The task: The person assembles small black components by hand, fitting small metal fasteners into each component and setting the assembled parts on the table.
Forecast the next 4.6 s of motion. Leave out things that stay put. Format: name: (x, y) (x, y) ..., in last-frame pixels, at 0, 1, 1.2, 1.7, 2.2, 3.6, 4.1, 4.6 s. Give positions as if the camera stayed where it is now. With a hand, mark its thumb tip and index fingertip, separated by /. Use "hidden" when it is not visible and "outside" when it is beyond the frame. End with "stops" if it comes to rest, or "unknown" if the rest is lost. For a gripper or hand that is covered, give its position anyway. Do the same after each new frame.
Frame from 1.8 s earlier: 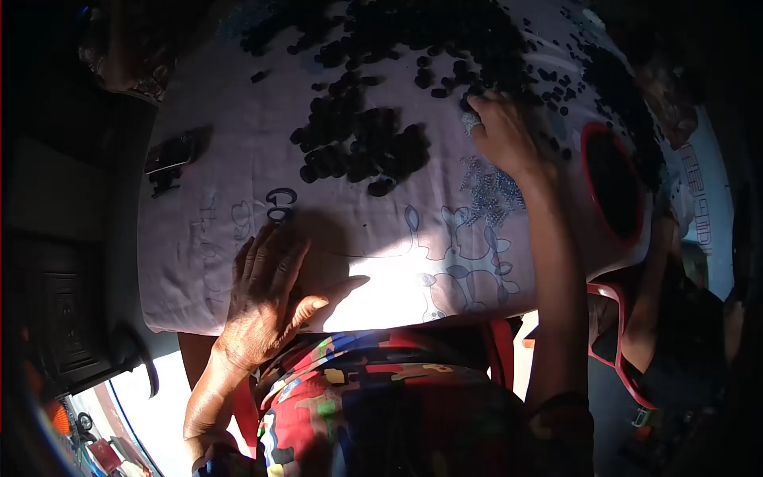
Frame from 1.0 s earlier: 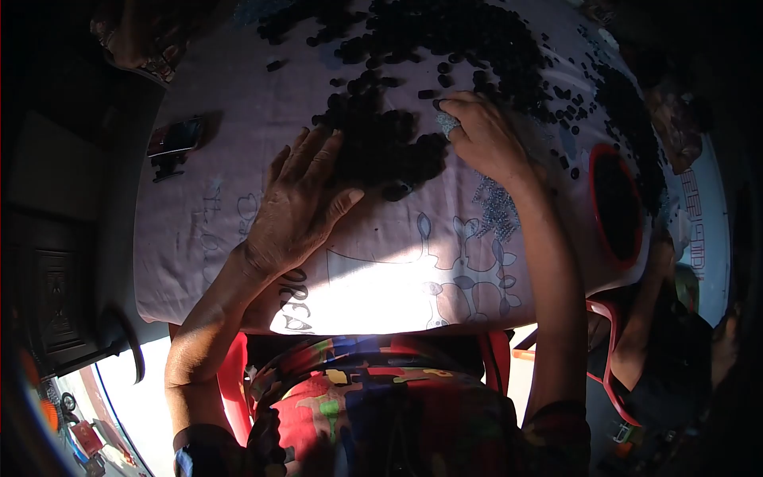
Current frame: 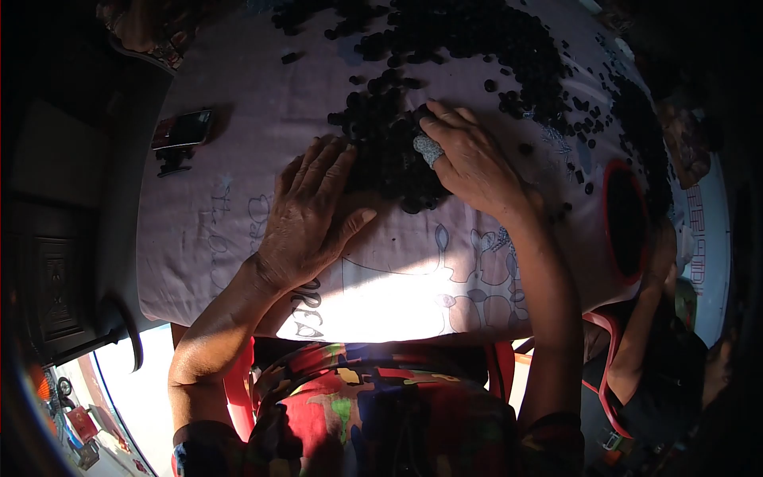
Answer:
bunch of black plastic components: (393, 161) (382, 199) (405, 211) (420, 209) stops
left hand: (373, 213)/(347, 146) (388, 245)/(361, 170) (391, 257)/(368, 180) (393, 282)/(380, 207) (387, 286)/(383, 229) (414, 279)/(418, 258) (406, 271)/(412, 255) (404, 267)/(407, 255)
right hand: (447, 151)/(428, 118) (420, 209)/(403, 163) (455, 203)/(444, 161) (517, 255)/(510, 228) (516, 277)/(506, 252) (456, 271)/(456, 250) (450, 270)/(451, 254) (447, 276)/(450, 264)

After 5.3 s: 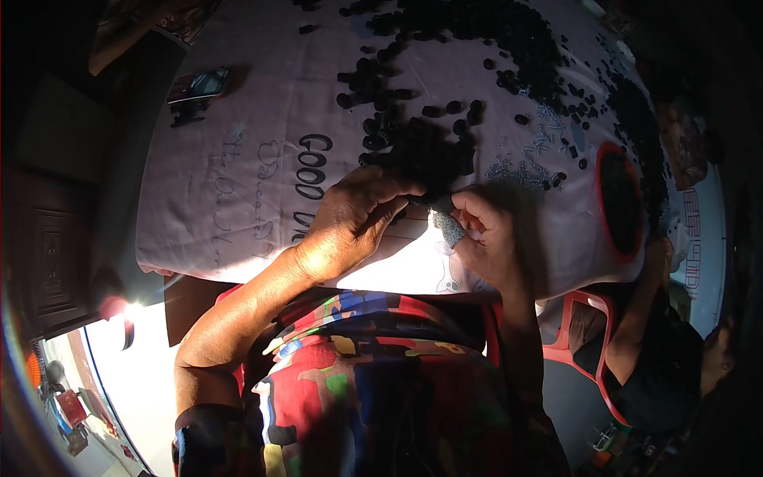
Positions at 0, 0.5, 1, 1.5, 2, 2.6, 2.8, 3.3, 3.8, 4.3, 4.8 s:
small black oval component: (421, 199) (421, 210) (416, 214) (412, 206) (401, 210) (401, 202) (402, 207) (404, 207) (414, 222) stops
left hand: (404, 203)/(418, 189) (411, 215)/(417, 201) (417, 227)/(416, 205) (408, 216)/(411, 205) (398, 218)/(404, 199) (398, 206)/(404, 199) (401, 213)/(407, 205) (405, 217)/(407, 202) (412, 230)/(415, 219) stops
right hand: (445, 226)/(447, 210) (441, 229)/(452, 214) (434, 231)/(439, 212) (444, 224)/(447, 207) (474, 214)/(471, 191) (460, 212)/(454, 183) (455, 210)/(452, 186) (445, 225)/(445, 202) (433, 239)/(433, 220) stops

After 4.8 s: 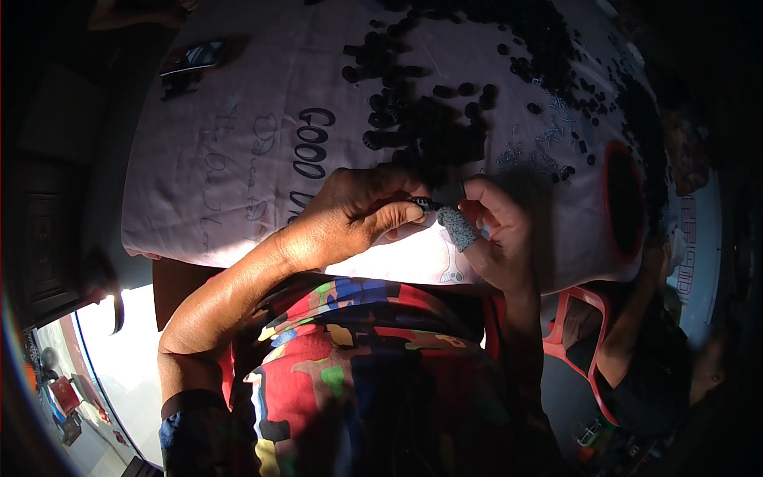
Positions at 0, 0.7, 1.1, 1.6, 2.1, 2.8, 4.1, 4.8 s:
left hand: (425, 213)/(424, 202) (421, 225)/(426, 211) (423, 224)/(428, 209) (426, 223)/(428, 212) (425, 225)/(430, 216) (429, 216)/(432, 205) (424, 200)/(430, 206) (424, 210)/(428, 225)
right hand: (445, 223)/(448, 203) (444, 230)/(447, 218) (445, 227)/(444, 214) (449, 228)/(445, 214) (448, 233)/(443, 216) (443, 222)/(445, 206) (433, 220)/(448, 182) (437, 217)/(442, 186)

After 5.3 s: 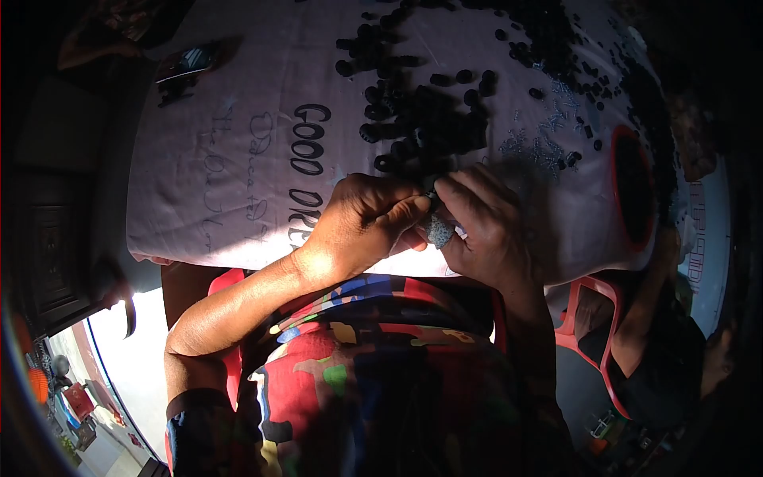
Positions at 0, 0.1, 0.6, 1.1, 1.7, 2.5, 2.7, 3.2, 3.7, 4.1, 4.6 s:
small black oval component: (430, 197) (431, 197) (426, 194) (263, 145) (212, 170) stops
left hand: (423, 204)/(427, 219) (423, 204)/(426, 221) (424, 204)/(426, 217) (266, 149)/(262, 138) outside/(357, 425) (292, 175)/(288, 146) (237, 166)/(230, 149) (275, 425)/(345, 351) outside/(356, 470) (375, 232)/(396, 218) (390, 218)/(403, 205)
right hand: (438, 209)/(438, 180) (436, 211)/(437, 184) (424, 214)/(432, 184) (460, 194)/(456, 170) (505, 187)/(501, 156) (522, 192)/(520, 159) (524, 190)/(522, 158) (514, 190)/(514, 162) (516, 192)/(514, 164) (516, 192)/(515, 167) (503, 201)/(495, 172)

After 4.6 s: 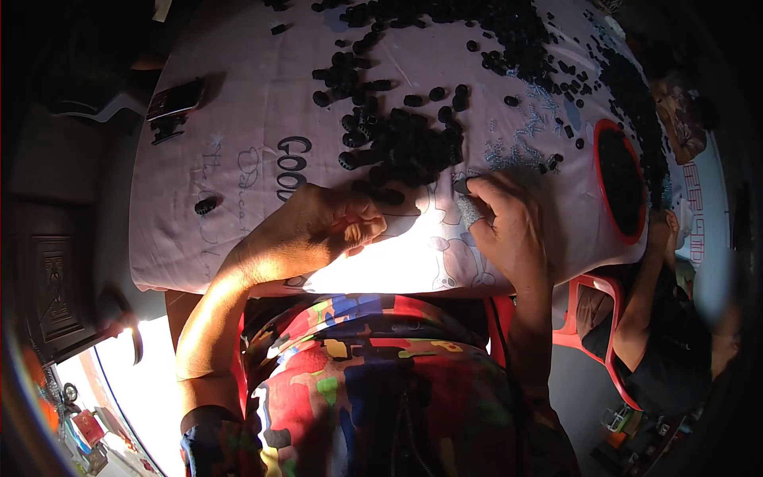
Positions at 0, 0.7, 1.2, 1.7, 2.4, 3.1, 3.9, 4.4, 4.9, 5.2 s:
small black oval component: hidden hidden hidden (399, 196) (409, 207) (410, 210) (362, 189) (393, 198) stops
left hand: (371, 241)/(383, 227) (420, 227)/(415, 246) (414, 227)/(414, 241) (388, 210)/(403, 189) (406, 213)/(411, 200) (406, 213)/(415, 203) (360, 190)/(365, 188) (389, 203)/(398, 195) stops
right hand: (482, 213)/(471, 186) (436, 239)/(439, 217) (429, 244)/(438, 214) (445, 222)/(437, 199) (437, 222)/(441, 201) (435, 226)/(432, 202) (412, 206)/(405, 197) (409, 209)/(408, 185) (421, 209)/(413, 187) (422, 205)/(419, 192)

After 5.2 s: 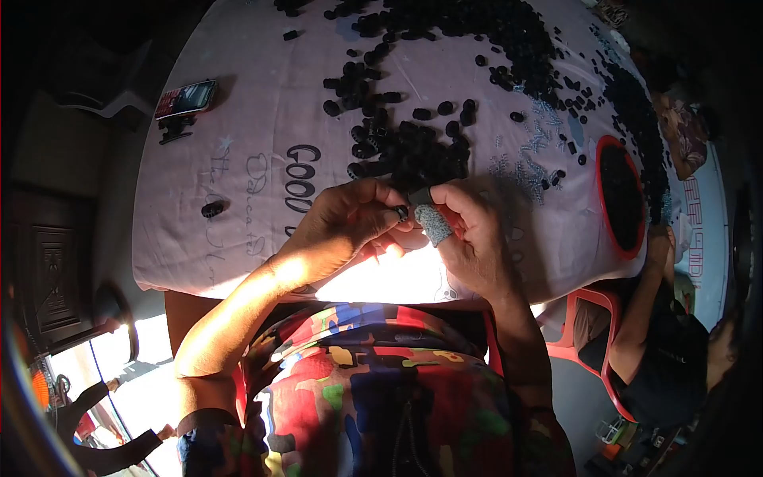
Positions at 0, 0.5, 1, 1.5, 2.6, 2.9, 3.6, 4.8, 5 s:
left hand: (397, 218)/(405, 211) (397, 221)/(403, 213) (400, 225)/(401, 215) (405, 226)/(408, 216) (404, 229)/(405, 223) (406, 234)/(402, 224) (407, 223)/(412, 217) (402, 217)/(409, 214) (403, 216)/(410, 216)
right hand: (428, 218)/(425, 205) (429, 225)/(420, 204) (429, 228)/(423, 204) (433, 229)/(426, 199) (426, 235)/(425, 219) (426, 239)/(425, 221) (430, 234)/(431, 209) (402, 243)/(415, 201) (399, 241)/(411, 201)

